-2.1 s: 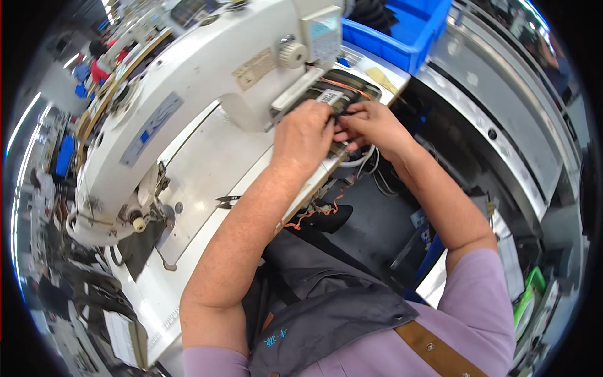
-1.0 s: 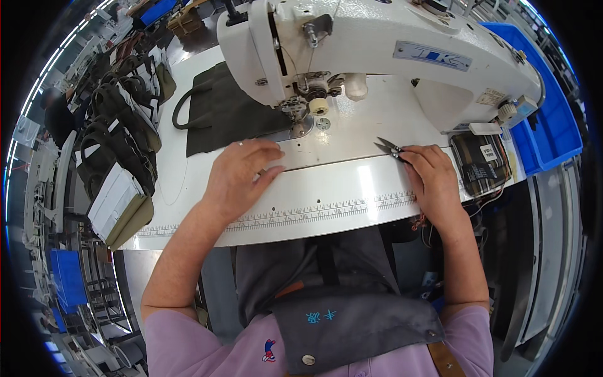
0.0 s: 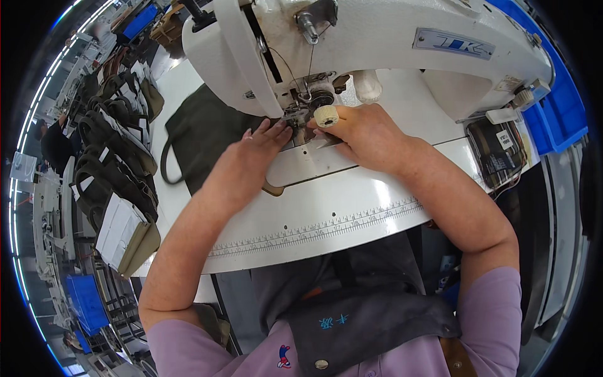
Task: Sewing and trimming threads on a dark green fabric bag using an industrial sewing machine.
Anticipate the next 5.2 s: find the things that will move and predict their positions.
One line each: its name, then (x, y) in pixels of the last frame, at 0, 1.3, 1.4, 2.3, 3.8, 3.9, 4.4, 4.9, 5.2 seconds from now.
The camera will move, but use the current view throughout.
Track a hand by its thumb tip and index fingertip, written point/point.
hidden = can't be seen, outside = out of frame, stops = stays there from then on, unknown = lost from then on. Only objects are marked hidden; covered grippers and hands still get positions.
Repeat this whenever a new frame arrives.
black thread snips: (330, 139) (332, 146) (332, 145) (329, 152) (318, 166) (316, 167) (311, 176) stops
dark green fabric bag: (212, 137) (211, 168) (211, 168) (236, 206) (251, 198) (251, 198) (253, 198) (251, 195) (247, 198)
left hand: (257, 158)/(288, 130) (298, 181)/(290, 129) (299, 181)/(290, 129) (304, 178)/(297, 143) (290, 184)/(279, 185) (287, 187)/(278, 187) (287, 186)/(281, 185) (293, 194)/(296, 173) (296, 196)/(302, 178)
right hand: (330, 141)/(320, 128) (334, 150)/(316, 130) (335, 149)/(317, 129) (332, 155)/(312, 137) (324, 163)/(315, 159) (323, 165)/(313, 159) (320, 176)/(311, 170) (320, 178)/(317, 173) (322, 179)/(322, 175)

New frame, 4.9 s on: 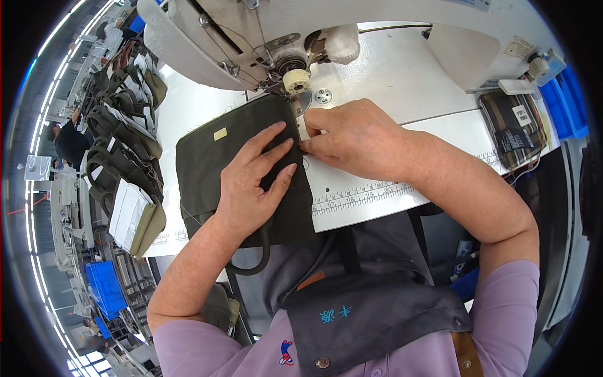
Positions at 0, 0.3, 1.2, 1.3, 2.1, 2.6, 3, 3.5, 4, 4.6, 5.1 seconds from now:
black thread snips: (305, 151) (305, 152) (311, 135) (311, 135) (316, 110) (325, 142) (322, 142) (322, 122) (311, 118) (313, 105) (313, 107)
dark green fabric bag: (243, 172) (242, 175) (240, 178) (240, 176) (238, 150) (237, 148) (236, 149) (234, 137) stops
left hand: (290, 169)/(292, 147) (293, 172)/(299, 152) (294, 174)/(305, 151) (294, 173)/(305, 152) (285, 131)/(292, 111) (291, 150)/(292, 126) (289, 148)/(292, 123) (286, 126)/(286, 106) (284, 124)/(287, 117) (284, 127)/(284, 121) (295, 149)/(289, 123)
right hand: (318, 152)/(315, 147) (320, 153)/(320, 148) (323, 139)/(316, 128) (321, 139)/(316, 129) (324, 114)/(322, 102) (327, 147)/(313, 128) (328, 147)/(313, 128) (336, 125)/(319, 111) (319, 124)/(319, 114) (318, 119)/(312, 112) (322, 115)/(314, 101)

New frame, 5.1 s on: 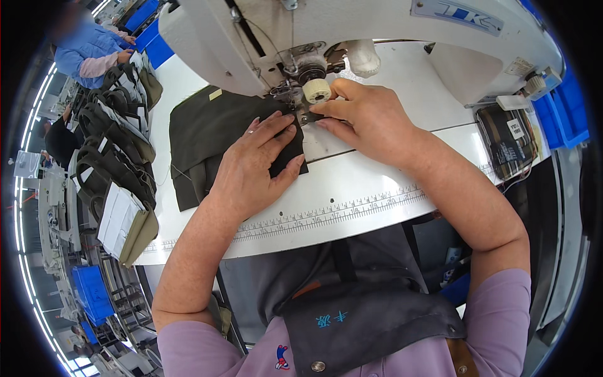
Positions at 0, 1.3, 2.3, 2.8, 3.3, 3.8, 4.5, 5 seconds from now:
black thread snips: (316, 117) (331, 104) (347, 97) (352, 98) (361, 83) (371, 74) (381, 72) (378, 74)
dark green fabric bag: (234, 143) (217, 116) (249, 187) (189, 348) (172, 349) (158, 348) (179, 323) (195, 311)
left hand: (296, 158)/(291, 132) (282, 121)/(283, 105) (280, 280)/(270, 276) (121, 347)/(116, 333) (144, 330)/(139, 328) (134, 320)/(133, 319) (144, 318)/(158, 325) (186, 335)/(182, 333)
right hand: (324, 125)/(317, 111) (334, 103)/(338, 89) (342, 105)/(342, 91) (345, 105)/(343, 91) (351, 86)/(347, 74) (360, 80)/(356, 69) (368, 78)/(365, 67) (368, 80)/(363, 68)

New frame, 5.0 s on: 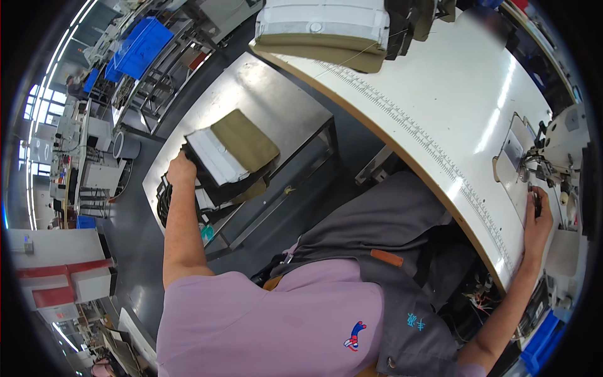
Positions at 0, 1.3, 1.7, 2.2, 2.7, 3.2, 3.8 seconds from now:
black thread snips: (537, 202) (527, 196) (524, 196) (525, 196) (521, 208) (524, 209) (482, 146)
dark green fabric bag: (229, 153) (325, 191) stops
dark green fabric bag: (322, 30) (318, 20) (244, 5) outside (547, 117) (441, 145) (452, 134)
left hand: (186, 160)/(183, 153) outside outside unknown
right hand: (533, 197)/(535, 188) (523, 196)/(528, 187) (520, 197)/(526, 187) (520, 198)/(527, 188) (517, 206)/(523, 196) (518, 208)/(523, 196) (481, 151)/(488, 146)

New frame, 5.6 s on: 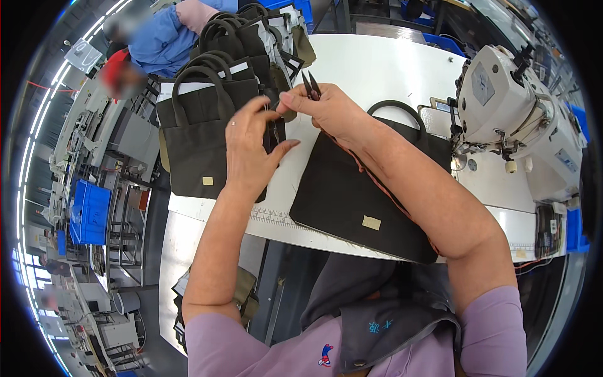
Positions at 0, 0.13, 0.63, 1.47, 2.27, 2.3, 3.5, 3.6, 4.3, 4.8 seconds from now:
black thread snips: (312, 90) (302, 88) (450, 157) (521, 282) (533, 313) (532, 313) hidden hidden (529, 309) (504, 226)
thin grey-green trimmed strip: (275, 130) (272, 118) (374, 164) (503, 283) (520, 301) (520, 300) hidden hidden hidden hidden
orange tether cord: (377, 184) (363, 178) (454, 241) (502, 285) (514, 289) (502, 287) (502, 215) (502, 215) (514, 271) (503, 284)
left hand: (286, 140)/(275, 120) (278, 131)/(266, 103) (275, 125)/(275, 100) (494, 300)/(497, 297) (506, 289)/(512, 281) (506, 283)/(513, 275) (491, 258)/(513, 229) (492, 258)/(514, 230) (500, 278)/(518, 243) (418, 170)/(424, 149)
right hand: (279, 100)/(281, 112) (271, 90)/(268, 106) (411, 163)/(415, 182) (509, 275)/(506, 267) (525, 301)/(523, 298) (527, 298)/(525, 296) (505, 232)/(504, 230) (506, 232)/(505, 231) (530, 299)/(522, 301) (497, 234)/(499, 216)

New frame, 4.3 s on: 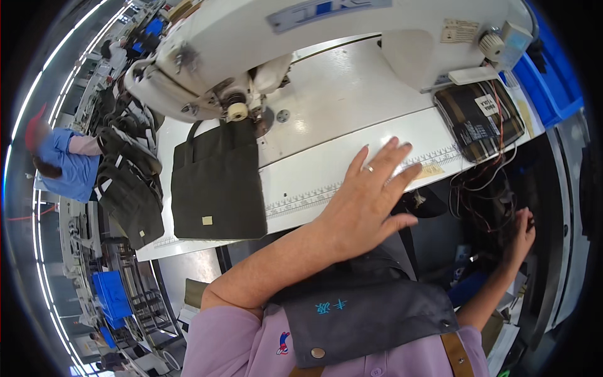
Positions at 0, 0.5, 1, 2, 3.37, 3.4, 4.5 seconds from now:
black thread snips: (529, 223) (360, 156) (276, 139) (282, 157) (279, 156) (278, 156) (281, 134)
dark green fabric bag: (219, 181) (225, 183) (233, 201) (235, 196) (234, 197) (234, 197) (231, 184)
orange tether cord: (482, 187) (402, 228) (389, 196) (384, 195) (384, 197) (384, 197) (384, 208)
left hand: (409, 218)/(414, 163) (248, 154)/(243, 134) (263, 178)/(255, 168) (267, 164)/(258, 164) (269, 163)/(259, 164) (269, 163)/(259, 164) (271, 166)/(265, 138)
right hand: (525, 211)/(516, 216) (347, 172)/(351, 147) (276, 149)/(278, 134) (287, 157)/(289, 148) (286, 156)/(290, 147) (286, 157)/(289, 147) (284, 140)/(292, 129)

